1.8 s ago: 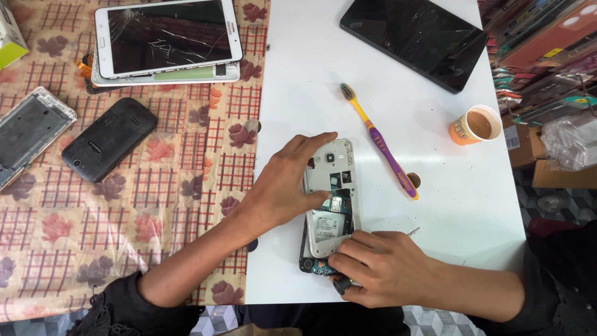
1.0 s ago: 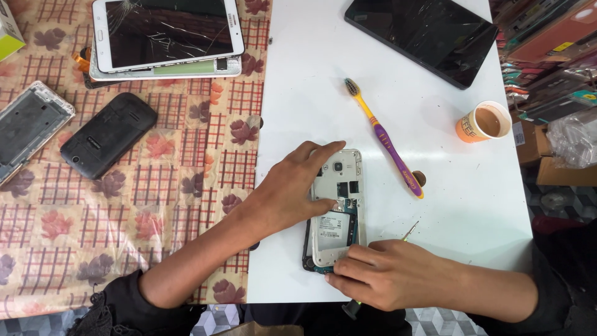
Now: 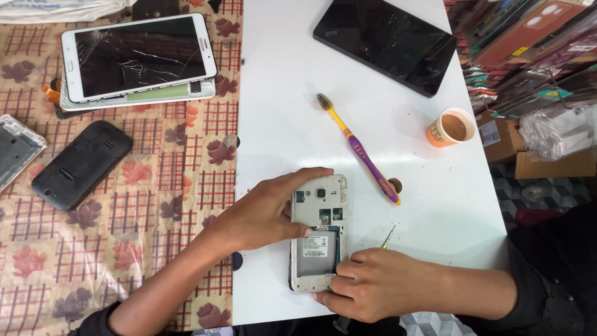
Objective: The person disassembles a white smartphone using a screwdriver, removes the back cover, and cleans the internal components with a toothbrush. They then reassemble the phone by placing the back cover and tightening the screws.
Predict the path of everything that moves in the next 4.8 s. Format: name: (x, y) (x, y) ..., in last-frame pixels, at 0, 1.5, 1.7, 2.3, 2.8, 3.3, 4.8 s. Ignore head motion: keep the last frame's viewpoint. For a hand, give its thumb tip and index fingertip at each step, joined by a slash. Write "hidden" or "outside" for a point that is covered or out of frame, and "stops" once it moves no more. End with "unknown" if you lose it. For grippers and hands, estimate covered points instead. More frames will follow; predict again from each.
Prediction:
white smartphone: (319, 231) (313, 184) (311, 194) (335, 252) (340, 224) (334, 209) (343, 158)
green and black screwdriver: (363, 285) (382, 214) (378, 216) (394, 213) (403, 199) (392, 208) (394, 194)
left hand: (307, 237)/(331, 172) (292, 168)/(304, 160) (293, 170)/(304, 170) (342, 227)/(342, 219) (339, 223)/(338, 214) (327, 195)/(327, 187) (324, 200)/(324, 189)
right hand: (342, 301)/(321, 292) (347, 220)/(351, 210) (348, 222)/(354, 215) (361, 223)/(359, 218) (375, 200)/(369, 195) (359, 209)/(358, 210) (366, 192)/(366, 201)

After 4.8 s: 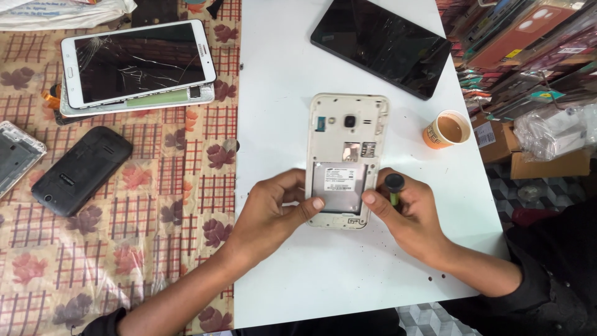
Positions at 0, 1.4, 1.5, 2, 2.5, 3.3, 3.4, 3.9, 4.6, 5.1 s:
white smartphone: (343, 161) (324, 220) stops
green and black screwdriver: (394, 196) (384, 216) (381, 219) (358, 216) (403, 202) (406, 216) (406, 215) (383, 245) (355, 272) (354, 281)
left hand: (325, 202)/(325, 191) (253, 180)/(259, 179) (263, 189)/(255, 186) (263, 181)/(256, 179) (324, 213)/(327, 185) (331, 229)/(343, 188) (331, 229)/(343, 188) (315, 182)/(321, 166) (308, 187)/(305, 155) (258, 158)/(254, 146)
right hand: (367, 194)/(366, 203) (361, 221)/(397, 210) (358, 229)/(396, 213) (343, 236)/(367, 207) (370, 208)/(430, 188) (373, 222)/(431, 204) (371, 222)/(427, 204) (357, 263)/(373, 231) (339, 276)/(361, 271) (357, 296)/(361, 285)

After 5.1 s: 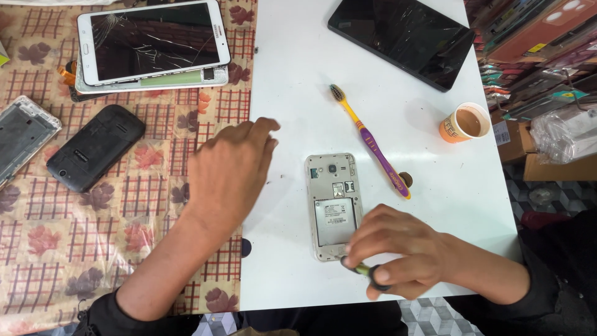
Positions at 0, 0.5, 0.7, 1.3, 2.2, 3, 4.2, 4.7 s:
green and black screwdriver: (364, 270) (364, 269) (358, 273) (356, 272) (359, 267) (357, 272) (374, 281) (424, 251)
left hand: (270, 143)/(267, 130) (277, 179)/(270, 178) (271, 176)/(265, 176) (293, 188)/(301, 180) (332, 223)/(329, 209) (331, 223)/(329, 209) (337, 230)/(343, 214) (342, 235)/(349, 214)
right hand: (365, 286)/(373, 274) (360, 283)/(351, 269) (370, 287)/(349, 268) (359, 286)/(365, 280) (349, 284)/(356, 274) (352, 285)/(362, 279) (387, 302)/(358, 268) (470, 255)/(402, 243)

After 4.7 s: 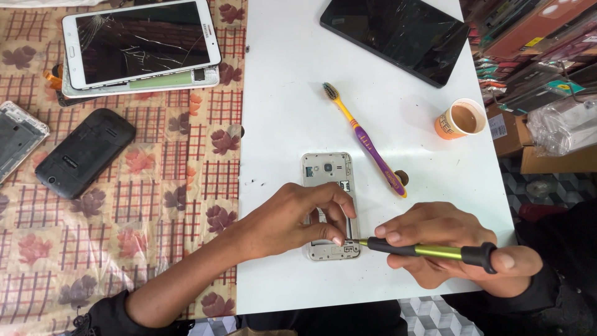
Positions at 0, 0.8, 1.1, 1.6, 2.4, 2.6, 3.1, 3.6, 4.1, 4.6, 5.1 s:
green and black screwdriver: (424, 251) (438, 271) (413, 264) (376, 263) (373, 268) (372, 269) (368, 270) (364, 270) (365, 267) (361, 276) (359, 267)
left hand: (341, 237)/(349, 216) (347, 248)/(358, 219) (350, 225)/(357, 204) (348, 216)/(353, 198) (347, 216)/(353, 197) (347, 217)/(353, 196) (278, 154)/(274, 145) (248, 179)/(248, 180) (243, 167)/(246, 164) (222, 163)/(229, 171) (201, 154)/(210, 160)
right hand: (470, 256)/(402, 243) (513, 286)/(408, 259) (432, 282)/(380, 254) (357, 271)/(388, 259) (357, 272)/(379, 273) (352, 275)/(375, 276) (366, 282)/(375, 277) (364, 273)/(368, 277) (368, 275)/(364, 271) (368, 272)/(367, 278) (366, 277)/(358, 272)

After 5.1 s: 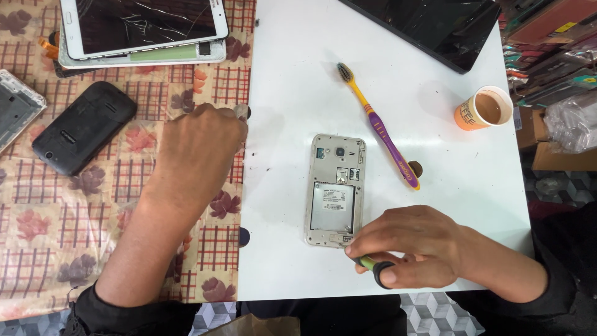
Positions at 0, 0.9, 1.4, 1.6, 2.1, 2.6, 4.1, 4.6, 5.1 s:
green and black screwdriver: (368, 263) (366, 267) (370, 276) (365, 273) (367, 264) (435, 254) (422, 269) (394, 263) (389, 263)
left hand: (203, 134)/(213, 141) (321, 201)/(325, 198) (326, 226)/(327, 225) (328, 222)/(328, 221) (328, 221)/(328, 219) (340, 230)/(364, 202) (335, 208)/(359, 181) (338, 197)/(354, 171) (336, 196)/(353, 170)
right hand: (375, 273)/(369, 270) (370, 278)/(357, 262) (356, 286)/(373, 290) (370, 280)/(359, 271) (361, 275)/(373, 276) (502, 270)/(392, 244) (466, 292)/(384, 257) (379, 265)/(382, 261) (386, 266)/(397, 267)

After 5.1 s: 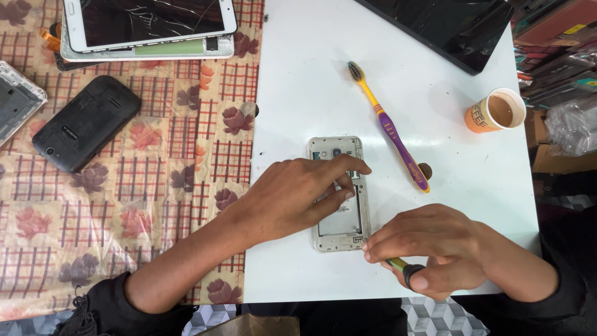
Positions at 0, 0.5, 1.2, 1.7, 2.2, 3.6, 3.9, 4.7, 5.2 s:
green and black screwdriver: (396, 263) (390, 257) (395, 256) (393, 257) (394, 259) (387, 252) (383, 251) (412, 249) (438, 248)
left hand: (342, 196)/(359, 169) (280, 139)/(281, 129) (253, 153)/(249, 165) (257, 156)/(260, 162) (266, 171)/(259, 166) (302, 186)/(318, 172) (311, 188)/(320, 181) (334, 215)/(325, 207) (354, 231)/(352, 210)
right hand: (392, 266)/(405, 268) (389, 255)/(399, 262) (392, 262)/(407, 258) (388, 274)/(403, 262) (393, 266)/(405, 262) (371, 266)/(393, 256) (376, 263)/(388, 260) (392, 253)/(420, 241) (477, 270)/(406, 233)

